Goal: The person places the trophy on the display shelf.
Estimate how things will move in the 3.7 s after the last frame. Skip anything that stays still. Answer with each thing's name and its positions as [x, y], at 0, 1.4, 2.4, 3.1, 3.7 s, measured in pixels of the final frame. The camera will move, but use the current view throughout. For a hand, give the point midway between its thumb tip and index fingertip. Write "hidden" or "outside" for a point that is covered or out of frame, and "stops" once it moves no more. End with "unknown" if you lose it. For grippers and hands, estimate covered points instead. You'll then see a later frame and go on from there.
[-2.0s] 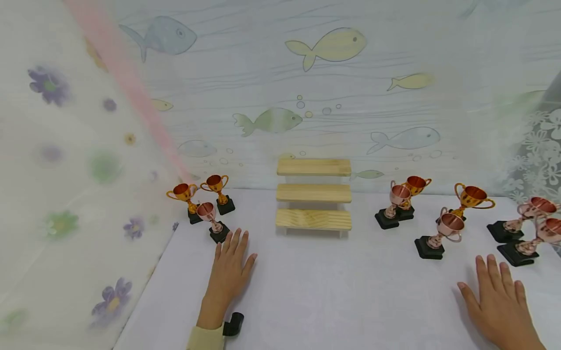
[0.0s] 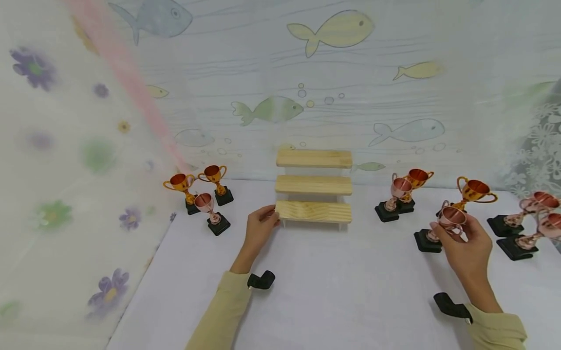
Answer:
rose-gold trophy with black base: [442, 227] [376, 215] [325, 188] [303, 144] [294, 136]
right hand: [439, 217] [376, 205] [322, 178] [302, 133] [291, 123]

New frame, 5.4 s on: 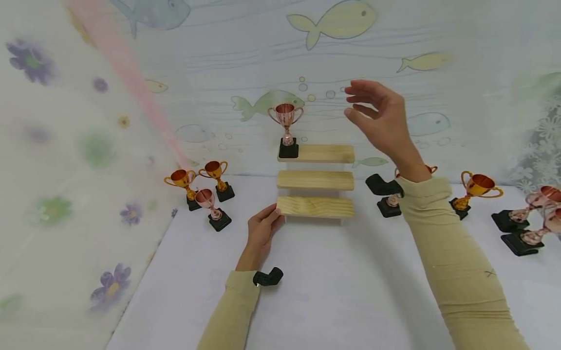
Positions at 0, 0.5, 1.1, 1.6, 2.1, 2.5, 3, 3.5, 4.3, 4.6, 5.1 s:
rose-gold trophy with black base: [393, 201] [393, 201] [393, 201] [396, 194] [393, 193] [391, 194] [390, 197] [386, 204] [376, 213] [372, 217] [360, 214]
right hand: [345, 98] [418, 125] [416, 180] [399, 184] [393, 182] [391, 184] [390, 188] [385, 194] [373, 205] [368, 209] [357, 206]

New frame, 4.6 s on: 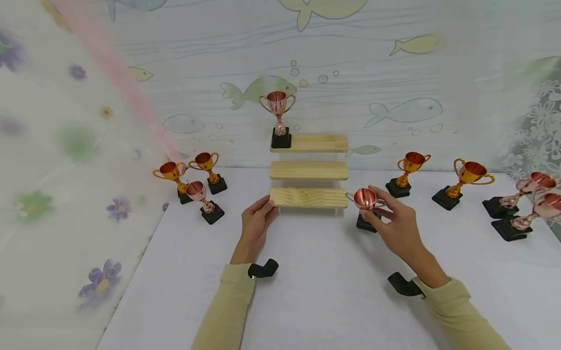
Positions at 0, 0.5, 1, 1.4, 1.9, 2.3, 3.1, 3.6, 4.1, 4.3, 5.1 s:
rose-gold trophy with black base: [366, 207] [354, 205] [339, 192] [332, 173] [330, 147] [327, 137] [313, 121] [309, 119] stops
right hand: [362, 199] [351, 197] [339, 180] [334, 161] [333, 133] [331, 118] [313, 103] [306, 100] [321, 107] [343, 111] [415, 150]

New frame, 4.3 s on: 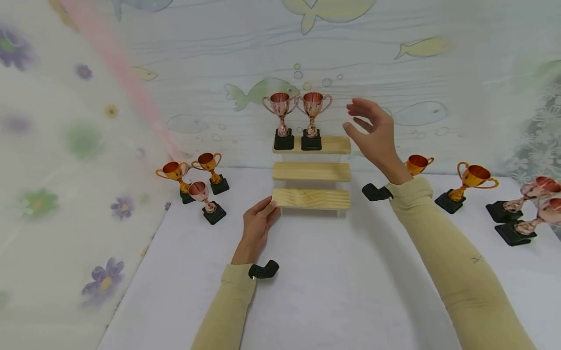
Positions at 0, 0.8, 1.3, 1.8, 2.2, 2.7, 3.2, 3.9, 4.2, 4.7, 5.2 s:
gold trophy with black base: [415, 167] [415, 167] [415, 167] [412, 180] [410, 184] [408, 187] [401, 190] [371, 169] [358, 150] [347, 128] [344, 122]
right hand: [346, 112] [419, 152] [418, 160] [409, 168] [406, 176] [404, 183] [396, 186] [368, 160] [357, 141] [346, 116] [341, 108]

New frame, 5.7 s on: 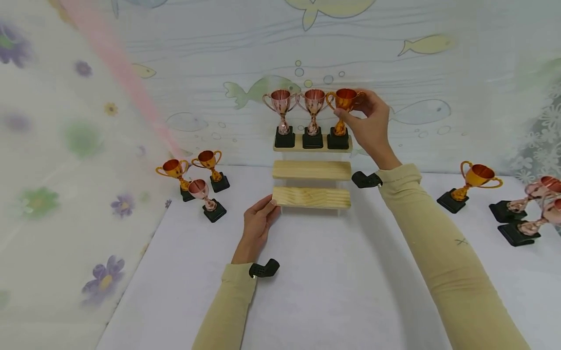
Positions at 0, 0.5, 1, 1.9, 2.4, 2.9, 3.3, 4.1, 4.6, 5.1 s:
gold trophy with black base: [467, 187] [467, 187] [467, 187] [467, 187] [467, 187] [466, 188] [466, 188] [429, 193] [396, 186] [359, 174]
right hand: [338, 102] [340, 108] [384, 119] [477, 155] [480, 163] [468, 173] [468, 175] [431, 181] [398, 177] [360, 165]

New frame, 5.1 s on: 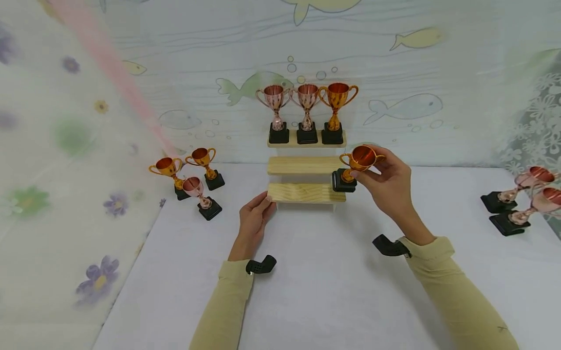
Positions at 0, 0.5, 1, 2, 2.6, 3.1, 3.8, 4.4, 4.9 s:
gold trophy with black base: [353, 168] [318, 158] [294, 153] [280, 145] stops
right hand: [354, 160] [315, 148] [290, 141] [275, 132] [278, 139] [349, 156] [552, 162] outside outside

